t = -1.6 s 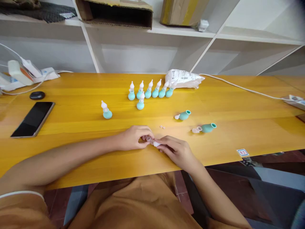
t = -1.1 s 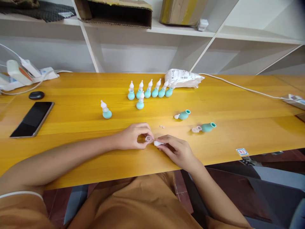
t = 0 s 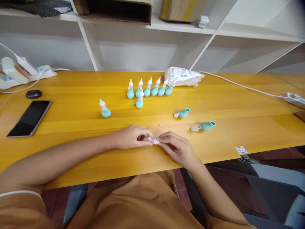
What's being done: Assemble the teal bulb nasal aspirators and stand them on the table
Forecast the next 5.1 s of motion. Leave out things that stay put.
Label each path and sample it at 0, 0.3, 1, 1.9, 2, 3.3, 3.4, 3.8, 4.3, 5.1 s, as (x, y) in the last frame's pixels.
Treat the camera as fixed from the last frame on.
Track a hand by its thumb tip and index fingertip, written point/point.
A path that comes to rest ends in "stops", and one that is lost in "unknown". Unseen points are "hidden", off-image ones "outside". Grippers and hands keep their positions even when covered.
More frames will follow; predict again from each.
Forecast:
white nozzle tip: (156, 142) (155, 143) (153, 143) (158, 146) (159, 147) (159, 142) (169, 136) (223, 116) (201, 126) (159, 144)
clear plastic chamber: (149, 139) (148, 141) (147, 141) (149, 143) (150, 145) (151, 140) (162, 134) (219, 111) (196, 122) (152, 141)
teal rubber bulb: (207, 126) (207, 126) (207, 126) (207, 126) (207, 126) (207, 126) (207, 126) (207, 126) (189, 135) (157, 152)
left hand: (152, 145)/(153, 142) (152, 147)/(151, 145) (151, 146)/(146, 144) (154, 150)/(151, 147) (156, 151)/(155, 146) (156, 148)/(154, 142) (155, 149)/(154, 141) (149, 147)/(154, 143) (148, 148)/(154, 146) (158, 156)/(154, 150)
right hand: (160, 144)/(156, 142) (159, 145)/(154, 143) (157, 146)/(153, 145) (158, 148)/(159, 149) (159, 149)/(160, 149) (164, 144)/(166, 152) (175, 139)/(173, 145) (231, 119)/(217, 126) unknown

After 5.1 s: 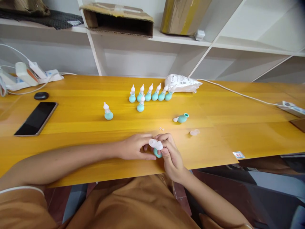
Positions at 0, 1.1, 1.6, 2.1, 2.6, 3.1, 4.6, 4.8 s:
white nozzle tip: (159, 146) (166, 140) (163, 143) (164, 141) (163, 142) (162, 141) (159, 145) (159, 145)
clear plastic chamber: (153, 143) (161, 134) (159, 138) (159, 137) (156, 141) (155, 139) (153, 142) (153, 142)
teal rubber bulb: (157, 153) (148, 129) (148, 128) (147, 129) (145, 132) (143, 134) (142, 136) (143, 138)
left hand: (158, 158)/(154, 153) (147, 123)/(146, 128) (149, 126)/(152, 127) (150, 130)/(152, 128) (154, 137)/(151, 132) (154, 143)/(147, 133) (149, 144)/(149, 138) (149, 145)/(149, 140)
right hand: (164, 149)/(157, 156) (170, 144)/(170, 153) (165, 146)/(172, 155) (167, 143)/(167, 152) (167, 143)/(164, 149) (165, 143)/(163, 149) (161, 148)/(158, 149) (161, 148)/(158, 150)

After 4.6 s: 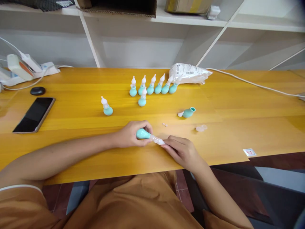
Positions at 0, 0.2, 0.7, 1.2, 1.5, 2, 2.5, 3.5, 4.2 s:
clear plastic chamber: (155, 139) (155, 139) (156, 138) (158, 139) (156, 138) (157, 141) (157, 142) (155, 144) (155, 147)
teal rubber bulb: (142, 134) (143, 135) (143, 133) (144, 134) (143, 134) (144, 138) (144, 137) (145, 141) (146, 144)
left hand: (150, 141)/(150, 135) (150, 142)/(150, 136) (154, 142)/(150, 134) (154, 143)/(151, 134) (154, 142)/(151, 135) (153, 144)/(150, 139) (155, 146)/(151, 139) (155, 150)/(150, 143) (155, 153)/(151, 145)
right hand: (163, 145)/(160, 147) (164, 145)/(160, 147) (167, 143)/(165, 148) (169, 144)/(167, 149) (164, 143)/(163, 149) (163, 146)/(155, 135) (164, 148)/(157, 137) (163, 150)/(155, 138) (161, 151)/(155, 141)

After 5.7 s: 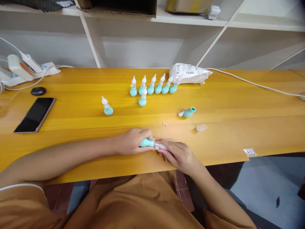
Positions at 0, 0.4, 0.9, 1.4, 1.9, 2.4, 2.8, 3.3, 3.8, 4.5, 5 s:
white nozzle tip: (163, 147) (164, 150) (165, 152) (162, 153) (164, 142) (163, 138) (131, 99) (136, 93) stops
clear plastic chamber: (157, 146) (157, 148) (159, 151) (156, 152) (158, 140) (156, 139) (133, 104) (135, 98) stops
teal rubber bulb: (146, 143) (145, 143) (147, 149) (145, 151) (147, 137) (146, 138) (135, 110) (135, 103) stops
left hand: (155, 149)/(150, 143) (155, 153)/(150, 144) (155, 156)/(151, 150) (154, 157)/(149, 151) (155, 142)/(155, 138) (157, 141)/(156, 137) (137, 105)/(136, 104) (135, 106)/(134, 94) (137, 117)/(140, 111) (165, 124)/(164, 123) (153, 125)/(158, 125)
right hand: (161, 150)/(156, 139) (162, 155)/(156, 141) (163, 157)/(156, 143) (161, 159)/(156, 143) (160, 147)/(155, 137) (167, 143)/(167, 134) (162, 145)/(163, 123) (161, 146)/(157, 127) (160, 147)/(152, 140) (190, 118)/(181, 111) (185, 118)/(180, 117)

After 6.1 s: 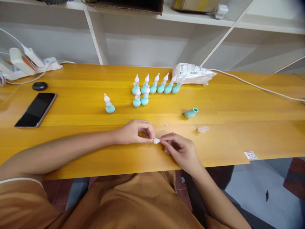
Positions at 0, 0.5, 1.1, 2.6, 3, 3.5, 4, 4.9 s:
white nozzle tip: (157, 141) (157, 142) (156, 145) (156, 146) (155, 147) (156, 145) (156, 144) (156, 137)
left hand: (156, 143)/(152, 140) (155, 144)/(152, 144) (154, 148)/(152, 147) (157, 150)/(152, 146) (157, 150)/(152, 146) (157, 149)/(152, 144) (158, 147)/(152, 143) (154, 143)/(156, 138)
right hand: (162, 142)/(160, 141) (163, 142)/(161, 142) (161, 144)/(159, 144) (161, 147)/(159, 148) (159, 149)/(157, 149) (159, 146)/(156, 143) (160, 146)/(156, 144) (160, 140)/(159, 141)

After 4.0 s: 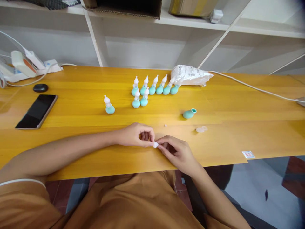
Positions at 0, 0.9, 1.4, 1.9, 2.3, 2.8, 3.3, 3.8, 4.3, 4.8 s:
white nozzle tip: (155, 144) (155, 137) (156, 131) (157, 129) (157, 128) stops
clear plastic chamber: (201, 129) (201, 129) (201, 129) (198, 131) (190, 135) (159, 154) (159, 150) stops
tiny translucent valve: (165, 125) (165, 125) (165, 125) (167, 126) (168, 126) (156, 156) (156, 149) (155, 148) (156, 146) hidden
left hand: (158, 147)/(152, 144) (154, 143)/(156, 138) (155, 132)/(155, 132) (164, 125)/(165, 127) (163, 126)/(164, 128) (154, 155)/(155, 157) (156, 149)/(155, 149) (153, 148)/(153, 151) (155, 147)/(156, 147) (156, 147)/(157, 148)
right hand: (159, 146)/(156, 144) (159, 140)/(158, 141) (199, 126)/(209, 118) (192, 128)/(190, 125) (179, 134)/(178, 128) (154, 153)/(157, 158) (153, 150)/(153, 150) (154, 148)/(152, 148) stops

